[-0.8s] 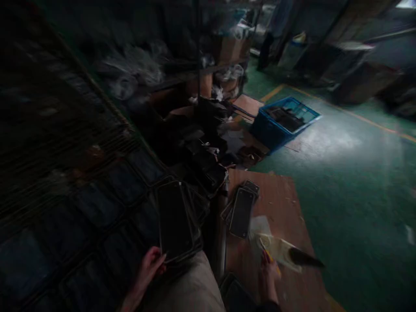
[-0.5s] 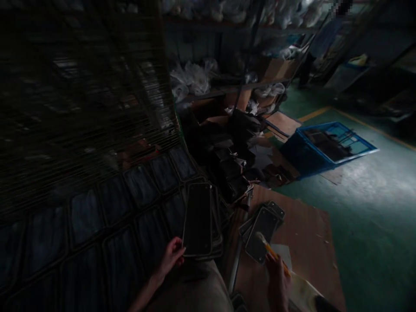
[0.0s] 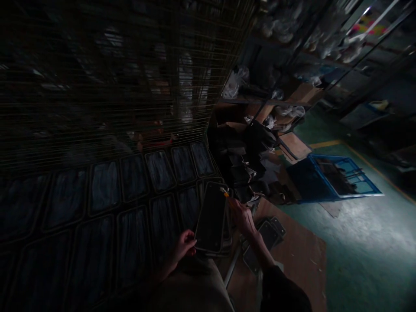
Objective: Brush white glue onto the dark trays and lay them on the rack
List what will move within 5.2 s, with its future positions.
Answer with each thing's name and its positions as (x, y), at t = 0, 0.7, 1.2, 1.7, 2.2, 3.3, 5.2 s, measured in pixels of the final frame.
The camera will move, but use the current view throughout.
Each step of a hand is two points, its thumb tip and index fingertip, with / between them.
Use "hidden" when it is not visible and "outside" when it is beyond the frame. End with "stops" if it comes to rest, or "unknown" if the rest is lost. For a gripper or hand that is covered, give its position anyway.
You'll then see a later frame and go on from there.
orange-handled glue brush: (231, 199) (220, 244) (218, 195) (211, 219) (229, 204) (221, 253) hidden
dark rectangular tray: (211, 218) (214, 217) (214, 218) (215, 217) (213, 216) (211, 213) outside
left hand: (199, 239)/(193, 237) (197, 238)/(193, 237) (197, 238)/(193, 236) (196, 238)/(193, 236) (197, 238)/(194, 236) (197, 239)/(194, 237) outside
right hand: (232, 205)/(226, 199) (223, 252)/(217, 248) (221, 198)/(217, 195) (213, 224)/(208, 219) (233, 208)/(228, 204) (229, 256)/(222, 252) unknown

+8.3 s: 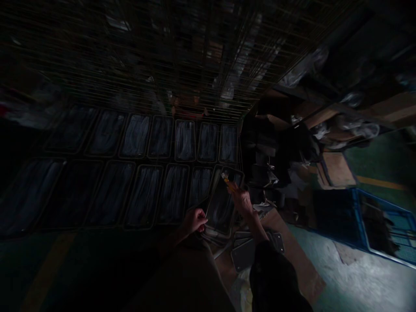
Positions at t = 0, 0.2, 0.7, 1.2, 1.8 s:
orange-handled glue brush: (231, 185) (221, 215) (244, 191) (234, 204) (234, 227)
right hand: (230, 189)/(226, 184) (225, 222)/(218, 215) (249, 194)/(242, 191) (237, 211)/(230, 206) (240, 237)/(233, 231)

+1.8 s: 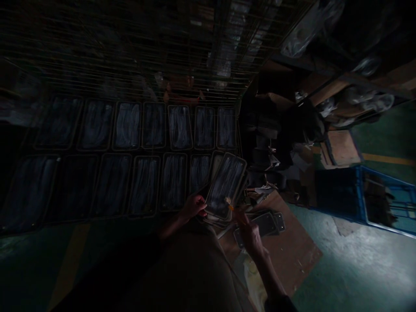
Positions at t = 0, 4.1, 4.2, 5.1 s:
orange-handled glue brush: (233, 211) (259, 280) (259, 278) (264, 288)
left hand: (208, 205)/(204, 204) (217, 218)/(205, 212) (218, 218)/(205, 212) (217, 211)/(205, 205)
right hand: (239, 219)/(233, 214) (263, 280)/(259, 276) (261, 278)/(258, 274) (267, 289)/(262, 283)

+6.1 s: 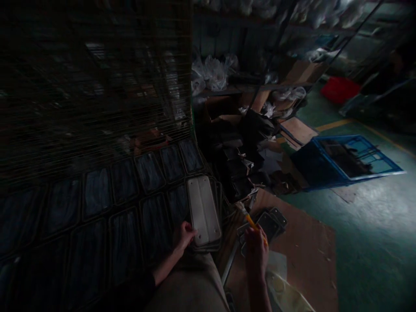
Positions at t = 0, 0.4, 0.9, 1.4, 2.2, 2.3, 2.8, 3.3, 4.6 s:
orange-handled glue brush: (250, 219) (214, 194) (206, 188) (200, 236) (194, 207) (194, 221) (205, 187) (203, 222) (215, 207)
right hand: (260, 233)/(259, 227) (215, 199)/(212, 193) (208, 192)/(203, 189) (206, 239)/(200, 239) (197, 211)/(192, 209) (201, 224)/(196, 223) (207, 190)/(204, 188) (212, 226)/(206, 225) (221, 213)/(216, 209)

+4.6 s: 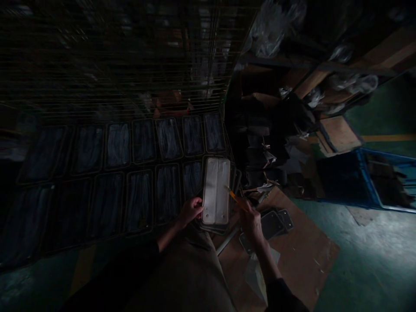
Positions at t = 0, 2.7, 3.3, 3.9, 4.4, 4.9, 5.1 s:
orange-handled glue brush: (235, 198) (217, 194) (231, 177) (228, 189) (233, 189) (232, 197) (232, 186)
light gray rectangular tray: (216, 191) (82, 149) stops
dark rectangular tray: hidden (207, 197) (216, 196) stops
left hand: (204, 208)/(204, 205) (134, 198)/(134, 200) (204, 220)/(200, 223) (203, 218)/(199, 217) (203, 217)/(200, 218) stops
right hand: (240, 206)/(235, 199) (222, 211)/(221, 199) (235, 189)/(228, 181) (234, 199)/(226, 190) (236, 206)/(233, 196) (228, 212)/(230, 202) (233, 200)/(230, 192)

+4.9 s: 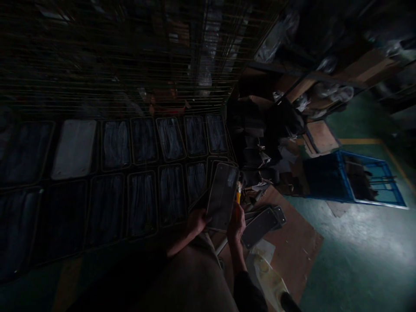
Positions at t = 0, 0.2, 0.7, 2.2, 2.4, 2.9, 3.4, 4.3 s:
orange-handled glue brush: (239, 197) (240, 186) (230, 212) (218, 208) (218, 221) (239, 173) (227, 218) (231, 220)
right hand: (236, 212)/(237, 202) (242, 200)/(239, 192) (235, 225)/(229, 217) (223, 214)/(217, 209) (227, 221)/(221, 222) (241, 178)/(235, 174) (236, 220)/(228, 217) (242, 221)/(236, 220)

